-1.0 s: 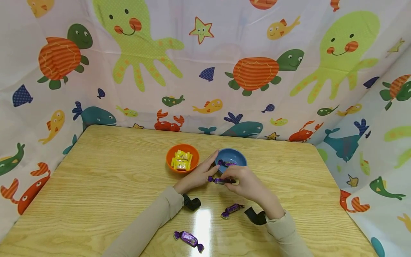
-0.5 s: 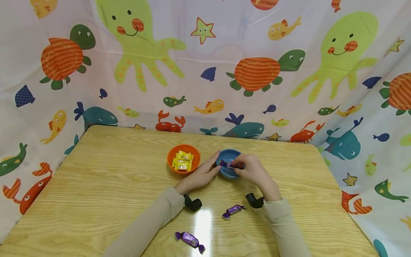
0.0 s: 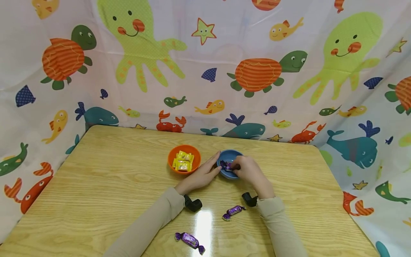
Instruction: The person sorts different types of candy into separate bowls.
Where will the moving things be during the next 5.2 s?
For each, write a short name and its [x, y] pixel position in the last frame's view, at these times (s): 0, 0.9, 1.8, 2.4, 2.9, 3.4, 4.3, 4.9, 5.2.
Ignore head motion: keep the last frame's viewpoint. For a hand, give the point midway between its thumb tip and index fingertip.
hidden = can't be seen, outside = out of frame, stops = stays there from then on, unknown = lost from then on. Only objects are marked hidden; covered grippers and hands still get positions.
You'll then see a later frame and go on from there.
purple wrapped candy: [234, 211] [234, 211] [234, 211] [234, 212] [235, 210] [237, 188] [230, 165] [230, 167] [230, 169]
right hand: [233, 168] [231, 166] [234, 210] [234, 211] [234, 208] [237, 188] [232, 170] [231, 170] [230, 167]

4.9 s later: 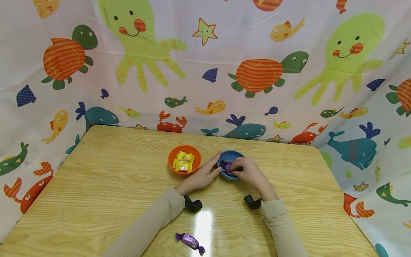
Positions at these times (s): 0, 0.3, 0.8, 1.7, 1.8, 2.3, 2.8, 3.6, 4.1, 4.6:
purple wrapped candy: [190, 241] [190, 241] [190, 241] [190, 241] [190, 241] [189, 239] [190, 236] [210, 192] [229, 165] [229, 166]
right hand: [231, 171] [230, 168] [216, 180] [191, 240] [192, 243] [194, 240] [195, 237] [211, 191] [230, 165] [232, 165]

